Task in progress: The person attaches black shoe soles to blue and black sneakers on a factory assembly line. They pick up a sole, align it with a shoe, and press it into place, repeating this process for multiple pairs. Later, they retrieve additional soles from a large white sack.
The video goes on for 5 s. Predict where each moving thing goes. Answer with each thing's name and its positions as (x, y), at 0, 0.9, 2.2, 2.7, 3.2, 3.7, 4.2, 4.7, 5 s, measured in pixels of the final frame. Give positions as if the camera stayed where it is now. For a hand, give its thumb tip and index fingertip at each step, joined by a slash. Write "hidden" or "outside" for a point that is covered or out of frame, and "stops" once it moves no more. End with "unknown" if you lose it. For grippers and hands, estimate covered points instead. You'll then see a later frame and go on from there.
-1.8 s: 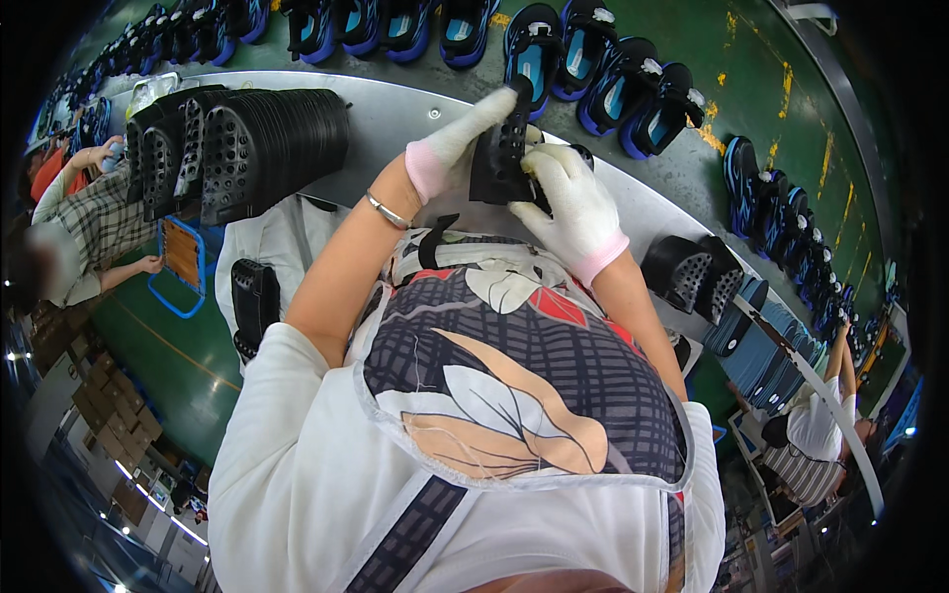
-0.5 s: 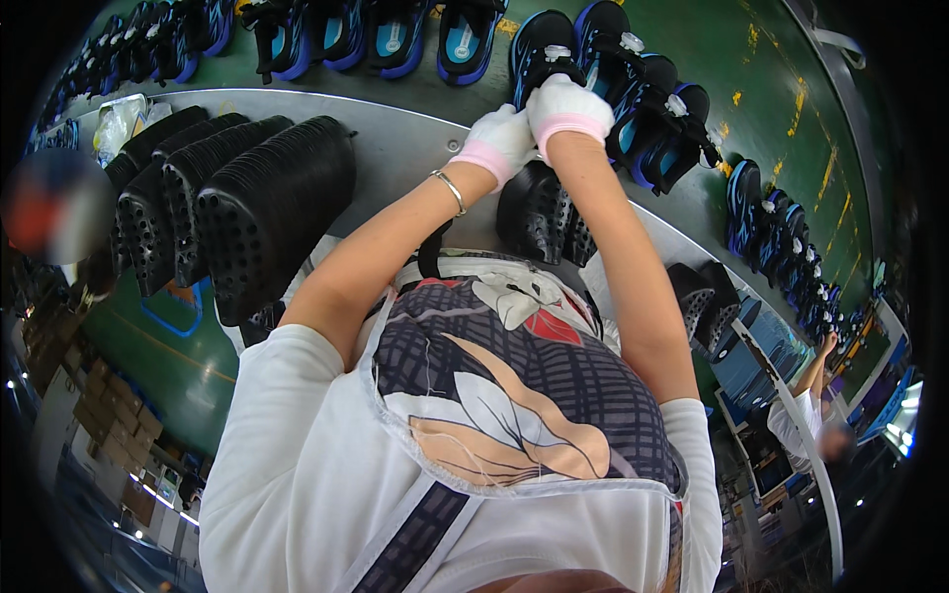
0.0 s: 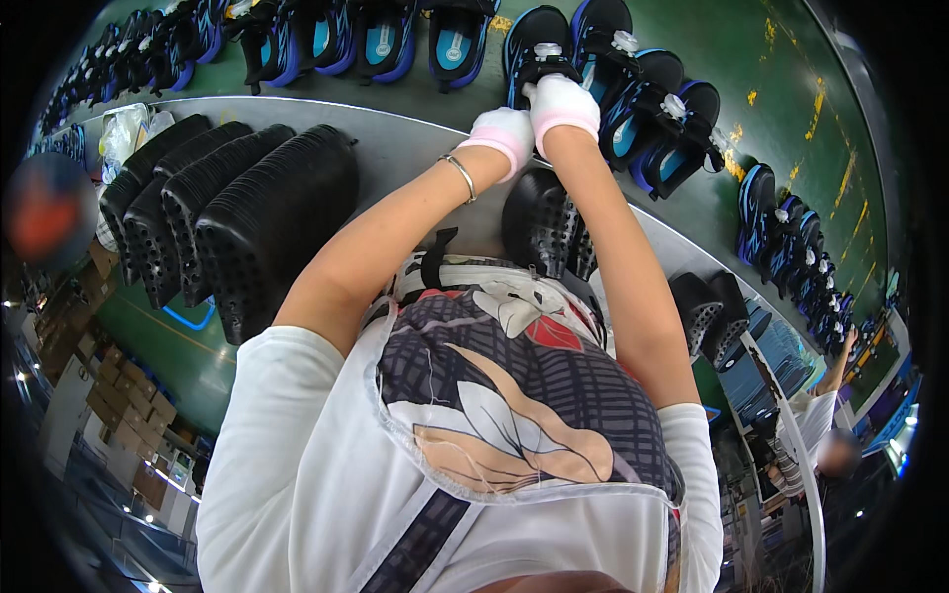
black perforated shoe insert: (583, 245) (600, 226) (542, 162) (574, 98) hidden hidden hidden hidden hidden
black perforated shoe insert: (544, 222) (544, 222) (544, 222) (544, 222) (544, 222) (544, 222) (551, 212) (545, 227) (581, 242)
left hand: (533, 143)/(523, 135) (499, 118)/(504, 84) (555, 140)/(563, 140) (551, 109)/(555, 89) (562, 98)/(550, 94) (544, 97)/(541, 94) (497, 83)/(498, 51) (472, 134)/(474, 106) (562, 129)/(607, 173)
right hand: (532, 99)/(539, 95) (588, 265)/(601, 243) (552, 206)/(580, 186) (594, 113)/(608, 137) (552, 43)/(567, 53) (545, 59)/(556, 65) (522, 260)/(531, 222) (527, 262)/(534, 235) (581, 285)/(601, 245)

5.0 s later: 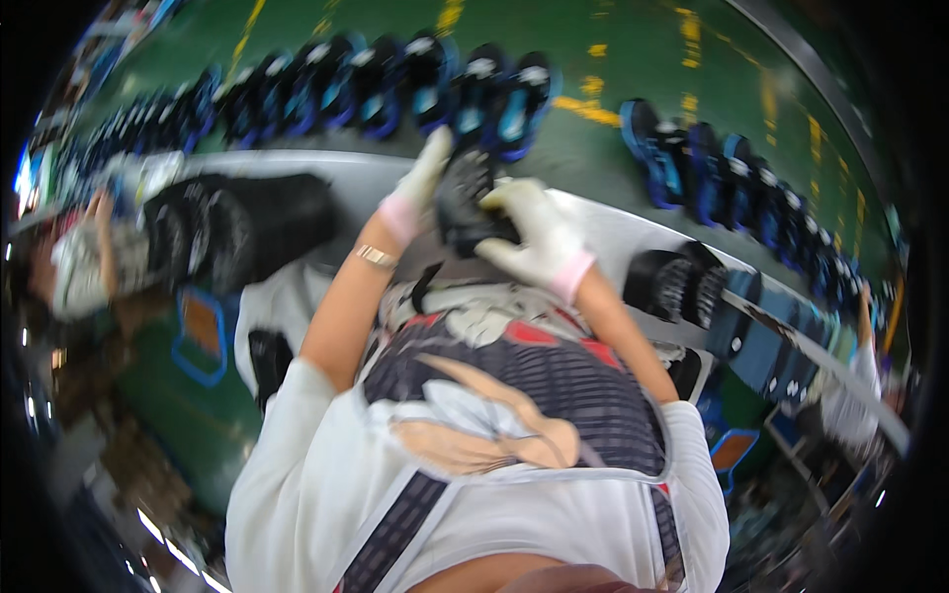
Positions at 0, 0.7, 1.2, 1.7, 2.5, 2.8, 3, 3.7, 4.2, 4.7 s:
black perforated shoe insert: (469, 200) (456, 168) (489, 111) hidden hidden hidden hidden hidden hidden hidden
black perforated shoe insert: (528, 222) (528, 222) (528, 222) (528, 222) (528, 222) (536, 219) (535, 217) (534, 218) (494, 164) (503, 144)
left hand: (441, 128)/(497, 157) (431, 117)/(446, 129) (481, 148)/(478, 138) (504, 158)/(497, 156) (471, 150)/(467, 130) (461, 165)/(459, 145) (470, 178)/(468, 163) (485, 181)/(486, 169) (503, 159)/(505, 162) (487, 162)/(484, 144)
right hand: (489, 246)/(490, 202) (454, 185)/(483, 185) (490, 127)/(514, 133) (480, 119)/(490, 119) (518, 193)/(522, 186) (529, 263)/(535, 242) (534, 267)/(538, 244) (535, 269)/(543, 244) (507, 206)/(529, 190) (507, 162)/(529, 177)

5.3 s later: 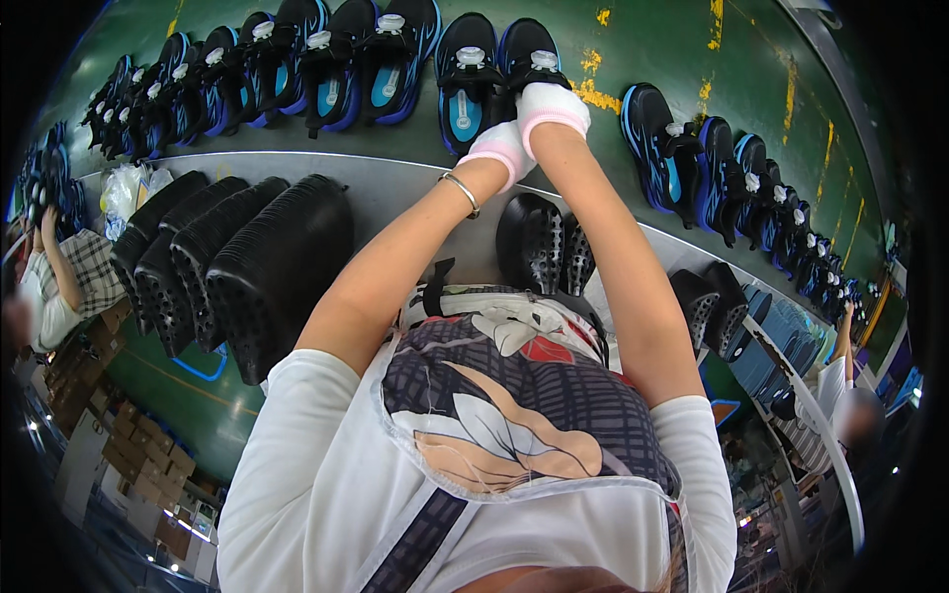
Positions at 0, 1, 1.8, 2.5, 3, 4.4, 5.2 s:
black perforated shoe insert: (537, 243) (535, 237) (571, 237) (650, 202) hidden hidden hidden
black perforated shoe insert: (577, 254) (577, 254) (577, 254) (577, 254) (577, 254) (587, 244) (638, 258)
black and blue sneaker: (657, 148) (657, 148) (657, 148) (616, 117) (610, 116) (604, 123) (563, 114)
left hand: (538, 150)/(526, 144) (509, 166)/(508, 140) (588, 187)/(592, 190) (622, 202)/(620, 174) (608, 190)/(594, 177) (589, 199)/(600, 175) (638, 210)/(639, 222)
right hand: (525, 99)/(536, 105) (536, 284)/(545, 256) (578, 291)/(596, 246) (657, 223)/(671, 230) (607, 149)/(626, 157) (566, 283)/(579, 254) (622, 296)/(641, 270)

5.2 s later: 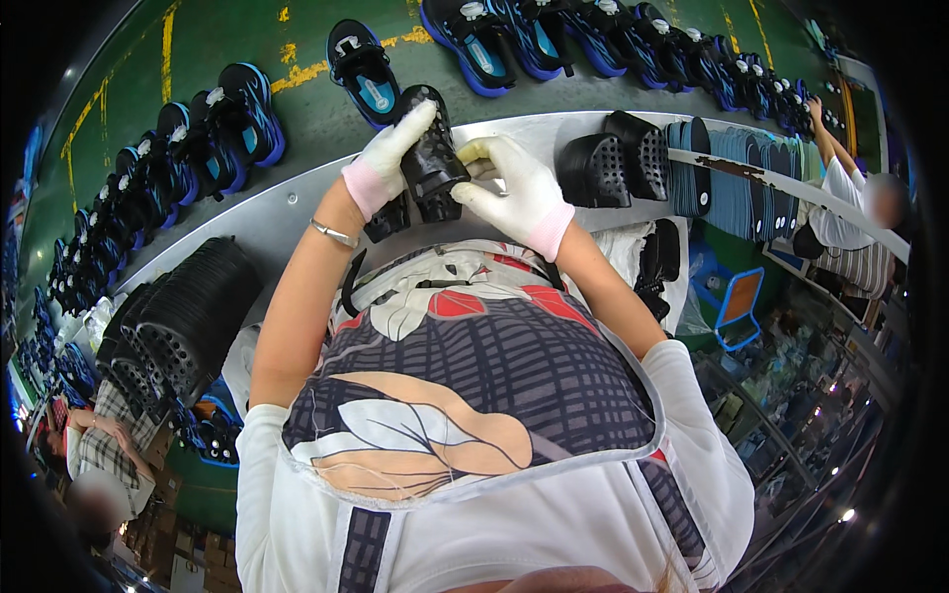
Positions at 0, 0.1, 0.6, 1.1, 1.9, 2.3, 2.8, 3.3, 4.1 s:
black perforated shoe insert: (430, 145) (432, 134) (476, 108) (475, 59) hidden hidden hidden hidden hidden
black perforated shoe insert: (387, 216) (387, 216) (387, 216) (387, 216) (387, 216) (387, 216) (387, 216) (387, 216) (374, 192)
black and blue sneaker: (363, 74) (363, 74) (363, 74) (363, 74) (363, 74) (363, 74) (341, 96) (330, 92) (271, 108)
left hand: (425, 108)/(452, 120) (430, 103)/(450, 111) (475, 86)/(485, 101) (478, 132)/(477, 90) (485, 115)/(475, 116) (324, 112)/(316, 109) (345, 108)/(324, 111) (334, 107)/(319, 99) (349, 194)/(338, 179)
right hand: (459, 195)/(468, 159) (457, 179)/(470, 148) (492, 142)/(516, 141) (483, 66)/(508, 67) (451, 63)/(466, 68) (388, 94)/(412, 93) (352, 104)/(374, 91) (340, 99)/(365, 88) (407, 212)/(399, 179)

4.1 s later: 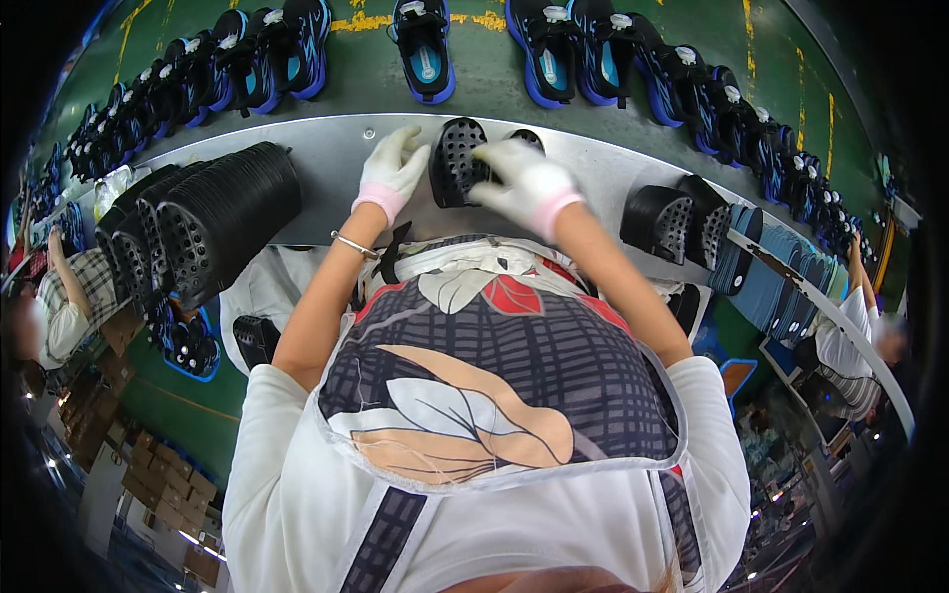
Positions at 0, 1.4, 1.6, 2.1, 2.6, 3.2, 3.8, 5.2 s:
black perforated shoe insert: (460, 159) (590, 98) (607, 97) hidden hidden hidden hidden hidden
black perforated shoe insert: (523, 144) (523, 144) (523, 144) (523, 144) (523, 144) (520, 168) (520, 160) hidden
left hand: (423, 152)/(415, 133) (577, 40)/(580, 62) (586, 60)/(578, 87) (584, 104)/(571, 91) (565, 101)/(551, 104) (505, 74)/(504, 56) (526, 116)/(541, 141) (604, 119)/(605, 99)
right hand: (481, 189)/(482, 155) (570, 130)/(594, 131) (597, 119)/(617, 128) (569, 48)/(585, 60) (546, 49)/(560, 53) (523, 211)/(528, 178) (534, 210)/(542, 175) (611, 66)/(627, 74)

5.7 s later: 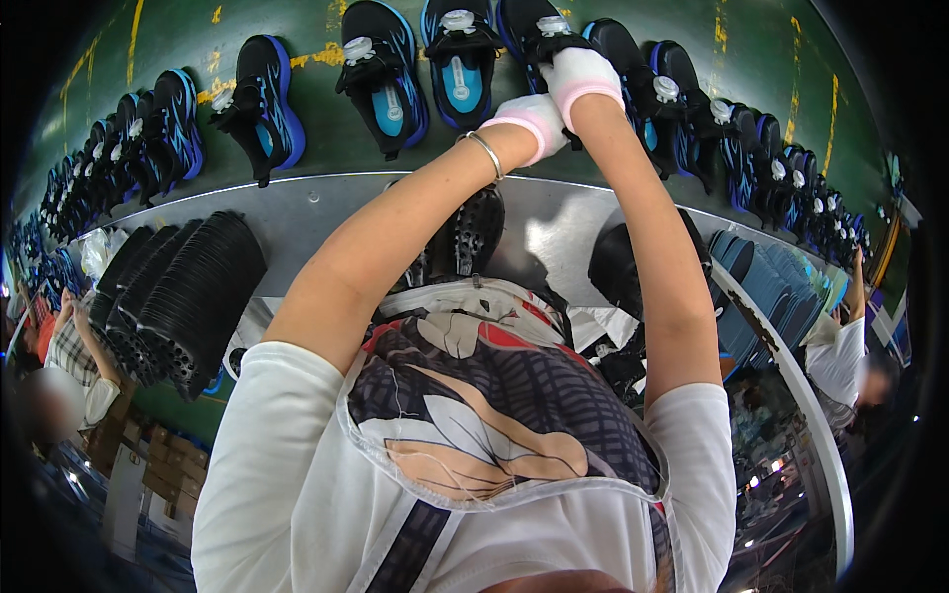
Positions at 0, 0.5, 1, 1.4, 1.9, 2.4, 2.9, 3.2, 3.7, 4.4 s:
black perforated shoe insert: (406, 254) (406, 254) (408, 232) (382, 264) (452, 235) (647, 160) hidden hidden hidden hidden
left hand: (559, 131)/(551, 128) (497, 133)/(513, 122) (401, 173)/(412, 156) (386, 159)/(436, 171) (452, 129)/(463, 125) (584, 184)/(580, 138) (590, 169)/(598, 128) (588, 141)/(582, 122) (594, 133)/(580, 123) (471, 149)/(476, 129)
right hand: (539, 67)/(554, 67) (520, 142)/(528, 124) (441, 263)/(428, 233) (444, 289)/(440, 249) (473, 254)/(494, 204) (651, 180)/(666, 180) (608, 86)/(607, 88) (592, 94)/(589, 87) (582, 77)/(581, 80) (516, 252)/(519, 231)

